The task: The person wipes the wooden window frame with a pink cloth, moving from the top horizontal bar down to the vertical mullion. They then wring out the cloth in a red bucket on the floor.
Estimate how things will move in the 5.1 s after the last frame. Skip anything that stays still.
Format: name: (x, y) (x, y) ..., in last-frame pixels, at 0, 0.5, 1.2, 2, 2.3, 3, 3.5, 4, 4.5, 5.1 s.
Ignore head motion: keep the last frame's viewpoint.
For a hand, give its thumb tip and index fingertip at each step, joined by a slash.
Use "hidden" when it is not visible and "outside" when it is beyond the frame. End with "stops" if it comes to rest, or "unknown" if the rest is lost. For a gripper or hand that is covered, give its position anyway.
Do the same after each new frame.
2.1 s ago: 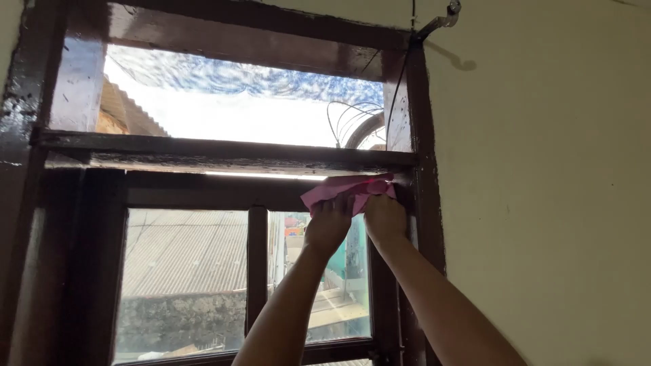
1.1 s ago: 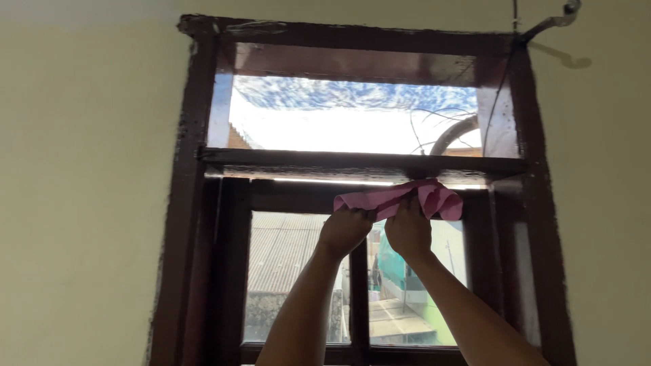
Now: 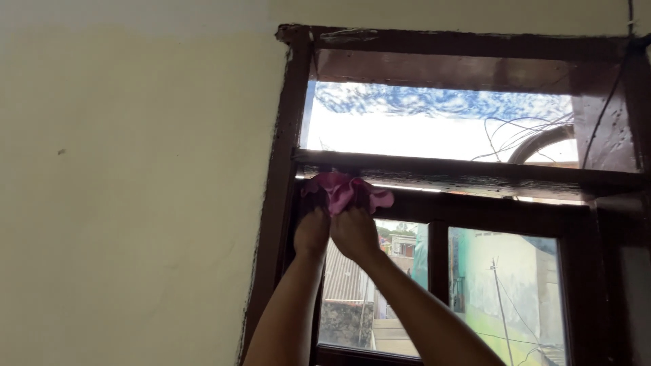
pink cloth: (344, 191) (336, 194) (365, 208) (478, 216) (553, 219) (569, 217) (524, 215) (436, 211) (357, 200) (357, 207)
left hand: (317, 219)/(319, 218) (321, 218)/(323, 210) (347, 230)/(352, 201) (472, 233)/(470, 212) (548, 235)/(547, 217) (548, 243)/(566, 232) (486, 229)/(501, 219) (395, 228)/(405, 213) (325, 222)/(326, 218) (326, 228)/(334, 206)
right hand: (332, 220)/(339, 227) (343, 216)/(347, 217) (404, 226)/(400, 228) (527, 239)/(524, 247) (598, 246)/(589, 252) (579, 237)/(570, 243) (523, 233)/(523, 230) (433, 225)/(433, 213) (351, 220)/(353, 223) (381, 223)/(378, 229)

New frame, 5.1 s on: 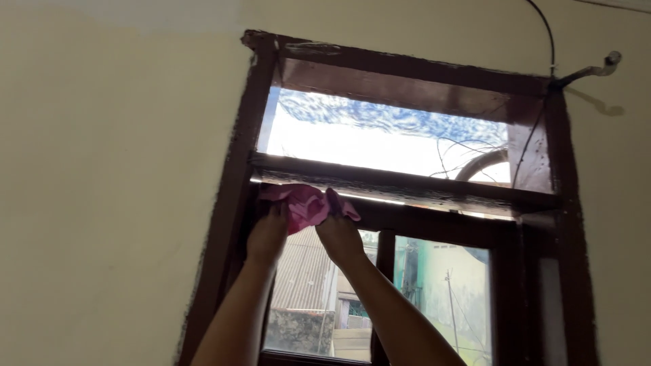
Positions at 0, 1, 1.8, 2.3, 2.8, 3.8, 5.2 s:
pink cloth: (304, 205) (443, 228) (497, 230) (460, 229) (344, 215) (317, 208) (505, 236)
left hand: (274, 226)/(284, 204) (433, 241)/(436, 226) (473, 244)/(482, 236) (427, 233)/(434, 225) (307, 220)/(309, 210) (292, 225)/(298, 205) (490, 245)/(502, 232)
right hand: (323, 221)/(320, 227) (481, 251)/(476, 255) (511, 241)/(514, 227) (465, 241)/(458, 235) (349, 228)/(346, 211) (334, 215)/(326, 214) (521, 264)/(517, 267)

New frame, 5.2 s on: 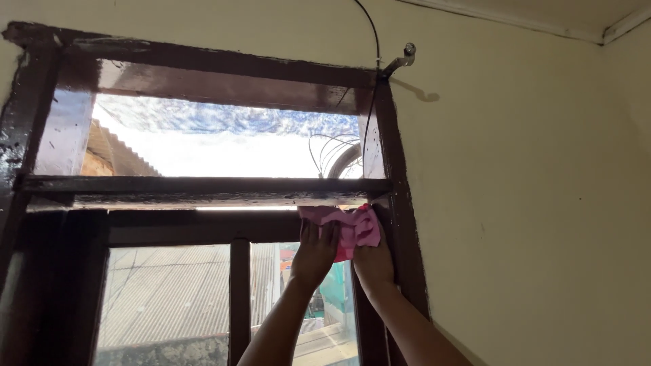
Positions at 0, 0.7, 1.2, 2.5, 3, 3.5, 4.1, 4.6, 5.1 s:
pink cloth: (344, 227) (322, 230) (225, 235) (123, 241) (226, 239) (332, 230) (339, 231) (305, 235) (243, 240)
left hand: (328, 238)/(336, 224) (285, 242)/(291, 237) (181, 251)/(195, 240) (103, 248)/(106, 247) (215, 247)/(213, 239) (317, 240)/(316, 231) (310, 245)/(314, 239) (268, 244)/(274, 238) (197, 252)/(210, 240)
right hand: (362, 250)/(361, 253) (330, 240)/(334, 234) (237, 249)/(243, 240) (148, 251)/(147, 250) (254, 246)/(252, 237) (363, 248)/(357, 239) (350, 248)/(357, 235) (318, 250)/(325, 235) (252, 256)/(259, 236)

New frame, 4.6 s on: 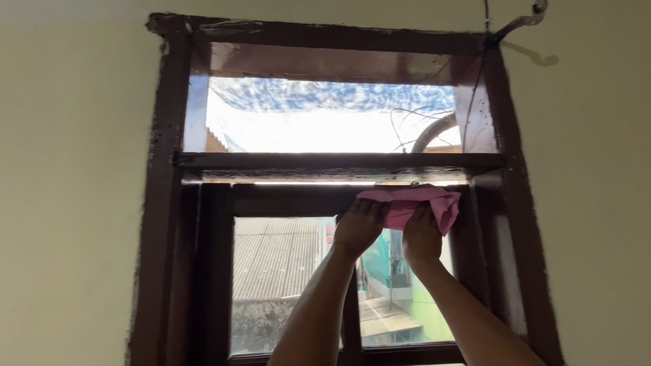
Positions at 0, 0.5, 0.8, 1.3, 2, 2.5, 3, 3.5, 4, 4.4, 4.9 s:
pink cloth: (409, 205) (352, 208) (304, 207) (255, 202) (285, 210) (390, 208) (446, 205) (442, 205) (381, 205) (295, 204) (260, 196)
left hand: (378, 212)/(382, 207) (314, 217)/(324, 207) (263, 215)/(271, 205) (218, 221)/(225, 220) (263, 226)/(262, 223) (367, 221)/(364, 213) (432, 215)/(432, 200) (401, 211)/(407, 198) (334, 213)/(340, 200) (248, 211)/(250, 198) (227, 226)/(231, 219)
right hand: (417, 220)/(425, 206) (358, 223)/(364, 205) (310, 224)/(315, 206) (246, 223)/(247, 208) (313, 229)/(299, 215) (421, 232)/(398, 208) (463, 226)/(457, 208) (432, 232)/(433, 220) (377, 231)/(379, 218) (301, 230)/(302, 212) (257, 225)/(253, 218)

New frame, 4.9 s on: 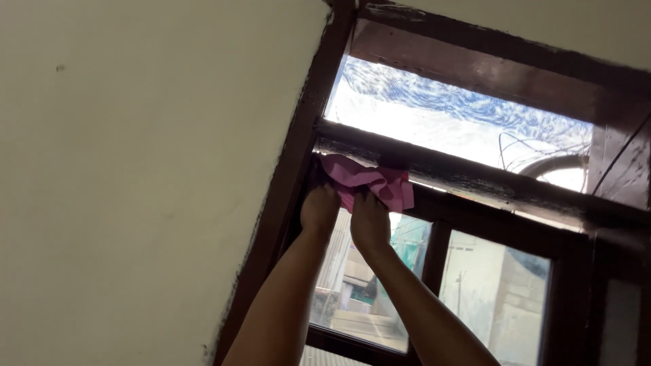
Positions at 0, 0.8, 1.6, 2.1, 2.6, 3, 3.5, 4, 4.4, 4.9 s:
pink cloth: (366, 183) (411, 212) (565, 253) (568, 248) (496, 227) (422, 210) (352, 189) (361, 188) (425, 208) (552, 242)
left hand: (324, 201)/(328, 195) (389, 227)/(389, 222) (561, 267)/(560, 259) (543, 249)/(559, 237) (464, 226)/(477, 213) (385, 213)/(394, 202) (313, 213)/(315, 213) (330, 199)/(334, 195) (403, 215)/(404, 207) (536, 253)/(542, 240)
right hand: (361, 208)/(359, 201) (430, 234)/(428, 233) (576, 285)/(575, 285) (556, 270)/(555, 268) (472, 255)/(475, 238) (410, 240)/(412, 225) (353, 220)/(354, 210) (376, 215)/(373, 214) (440, 234)/(440, 235) (565, 268)/(565, 265)

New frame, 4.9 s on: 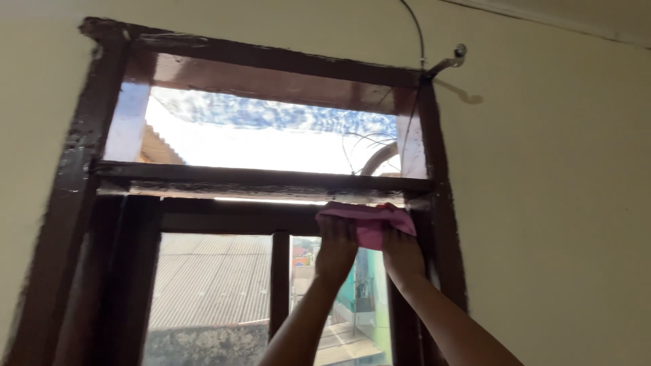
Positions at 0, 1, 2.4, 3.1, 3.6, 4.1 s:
pink cloth: (367, 222) (285, 225) (274, 226) (379, 225) (368, 224) (256, 221)
left hand: (349, 236)/(351, 223) (236, 236)/(245, 219) (253, 238)/(250, 228) (357, 240)/(355, 237) (328, 232)/(332, 219) (207, 229)/(212, 216)
right hand: (388, 241)/(388, 238) (288, 249)/(290, 234) (297, 242)/(291, 238) (399, 242)/(397, 248) (370, 241)/(370, 244) (268, 246)/(268, 249)

